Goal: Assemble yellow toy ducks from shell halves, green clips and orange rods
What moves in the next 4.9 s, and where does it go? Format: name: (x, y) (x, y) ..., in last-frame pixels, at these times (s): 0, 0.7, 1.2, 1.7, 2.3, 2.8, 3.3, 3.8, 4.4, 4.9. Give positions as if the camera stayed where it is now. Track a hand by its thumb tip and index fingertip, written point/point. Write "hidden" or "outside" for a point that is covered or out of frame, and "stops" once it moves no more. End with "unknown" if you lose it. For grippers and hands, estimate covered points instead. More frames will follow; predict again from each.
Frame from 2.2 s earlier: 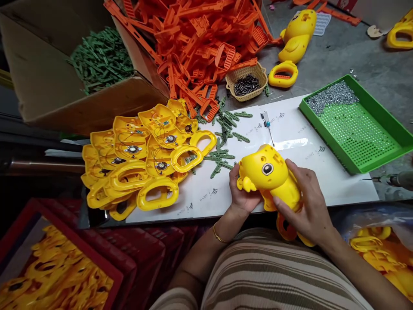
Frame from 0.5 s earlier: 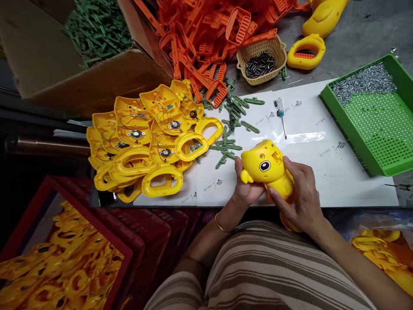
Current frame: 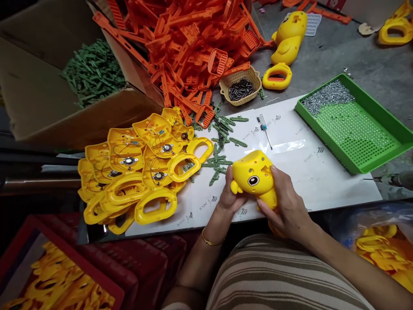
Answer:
assembled yellow toy duck: (259, 183) (266, 197) (272, 198) (268, 195) (275, 191) (272, 192) (254, 188) (249, 183) (246, 192) (249, 192)
left hand: (230, 164)/(254, 163) (261, 192)/(262, 171) (273, 199)/(268, 172) (264, 195)/(258, 166) (278, 204)/(274, 182) (286, 204)/(281, 185) (257, 191)/(260, 184) (256, 189)/(254, 172) (253, 196)/(255, 181) (256, 195)/(258, 182)
right hand: (259, 200)/(269, 166) (270, 203)/(272, 168) (280, 180)/(265, 172) (275, 187)/(261, 176) (285, 173)/(269, 174) (282, 177)/(271, 177) (279, 201)/(274, 185) (271, 209)/(265, 205) (272, 217)/(268, 210) (282, 222)/(269, 213)

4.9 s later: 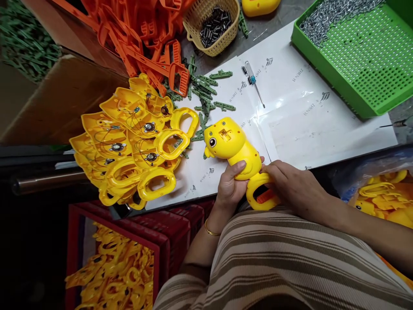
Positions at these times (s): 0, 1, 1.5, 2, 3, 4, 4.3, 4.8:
assembled yellow toy duck: (240, 159) (252, 166) (269, 175) (273, 173) (262, 117) (227, 50) (224, 74) (245, 88)
left hand: (246, 161)/(250, 147) (260, 175)/(261, 160) (234, 176)/(244, 150) (257, 164)/(255, 138) (272, 136)/(269, 125) (226, 114)/(252, 126) (207, 109)/(250, 105) (226, 108)/(246, 111)
right hand: (277, 183)/(264, 176) (271, 169)/(267, 155) (273, 154)/(251, 145) (287, 114)/(250, 133) (294, 78)/(261, 105) (241, 141)/(251, 133) (255, 144)/(255, 134) (261, 137)/(265, 141)

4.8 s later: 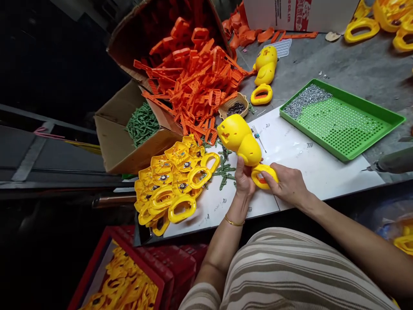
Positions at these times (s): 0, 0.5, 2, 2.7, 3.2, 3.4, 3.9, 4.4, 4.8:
assembled yellow toy duck: (245, 148) (270, 158) (294, 173) (279, 147) (275, 72) (282, 69) (282, 74) stops
left hand: (237, 156)/(251, 156) (275, 181)/(261, 162) (289, 203)/(268, 160) (272, 175)/(264, 149) (275, 83)/(270, 81) (282, 78)/(276, 76) (274, 121)/(274, 116) (242, 184)/(270, 159) (225, 181)/(226, 172)
right hand: (261, 173)/(268, 177) (297, 122)/(263, 128) (314, 132)/(278, 143) (314, 100)/(282, 117) (279, 166)/(271, 167) (404, 189)/(400, 204) unknown

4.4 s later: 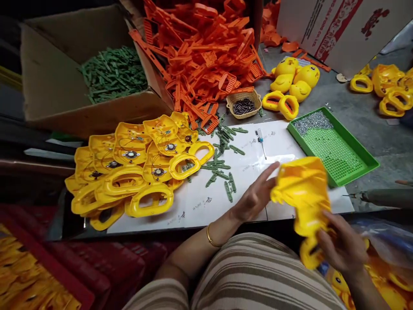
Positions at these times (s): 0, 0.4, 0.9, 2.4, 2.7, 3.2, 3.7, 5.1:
yellow duck shell half: hidden (243, 190) (264, 195) (272, 202) stops
green plastic clip: hidden (247, 135) (265, 148) (269, 172) (270, 172) (275, 171) (276, 171) (279, 170)
green plastic clip: hidden hidden hidden (233, 182) (234, 183) (236, 169) (256, 169) (264, 171)
left hand: (260, 190)/(282, 168) (222, 179)/(221, 168) (249, 180)/(246, 165) (230, 177)/(231, 175) (233, 192)/(237, 182) (245, 173)/(239, 169) (261, 172)/(260, 167) (264, 177)/(262, 174)

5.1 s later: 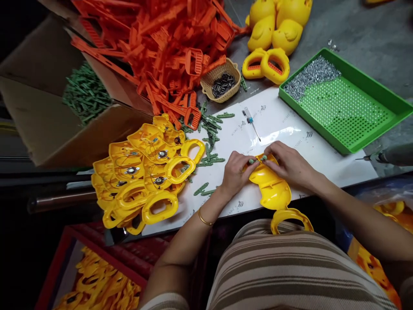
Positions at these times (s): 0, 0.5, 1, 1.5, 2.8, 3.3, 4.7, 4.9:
yellow duck shell half: (274, 189) (273, 189) (272, 188) (269, 179) (271, 181) (268, 181) (267, 180) (262, 185)
orange rod with handle: hidden (182, 112) (175, 111) (299, 159) (285, 181) (274, 196) (270, 190) (266, 195)
left hand: (260, 163)/(258, 160) (202, 124)/(196, 118) (186, 117)/(184, 115) (288, 202)/(288, 190) (252, 157)/(255, 151) (262, 158)/(257, 150) (264, 159)/(255, 143) (261, 162)/(254, 152)
right hand: (267, 162)/(267, 159) (264, 161)/(264, 149) (280, 162)/(275, 147) (287, 152)/(287, 115) (273, 172)/(267, 157) (268, 185)/(266, 173) (270, 196)/(272, 197) (270, 187)/(267, 186)

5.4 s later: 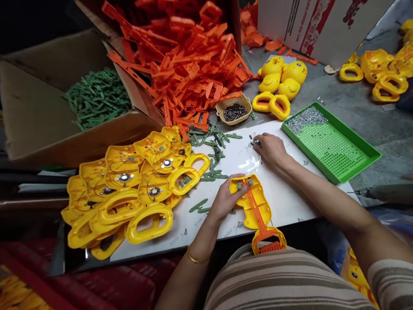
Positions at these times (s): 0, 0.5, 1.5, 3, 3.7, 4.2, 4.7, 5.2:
yellow duck shell half: (256, 209) (258, 208) (258, 208) (267, 206) (259, 202) (262, 201) stops
green plastic clip: (249, 183) (249, 183) (249, 183) (253, 189) (238, 186) (242, 187) (242, 190) (244, 191)
green plastic clip: (239, 185) (239, 185) (239, 185) (248, 198) (235, 194) (238, 196) (238, 199) (241, 201)
orange rod with handle: (259, 219) (260, 217) (264, 218) (284, 211) (263, 205) (274, 204) (272, 205) (274, 208)
small black spring: (251, 137) (249, 137) (257, 199) hidden (249, 197) hidden hidden hidden
left hand: (250, 184)/(245, 175) (252, 187)/(247, 177) (251, 187)/(244, 178) (254, 199)/(244, 188) (241, 192)/(232, 184) (245, 194)/(235, 187) (245, 196)/(237, 186) (248, 199)/(242, 186)
right hand: (254, 143)/(252, 140) (250, 145)/(249, 146) (260, 198)/(257, 194) (255, 194)/(250, 195) (256, 196)/(255, 193) (250, 196)/(247, 194) (252, 196)/(244, 196) (249, 196)/(242, 198)

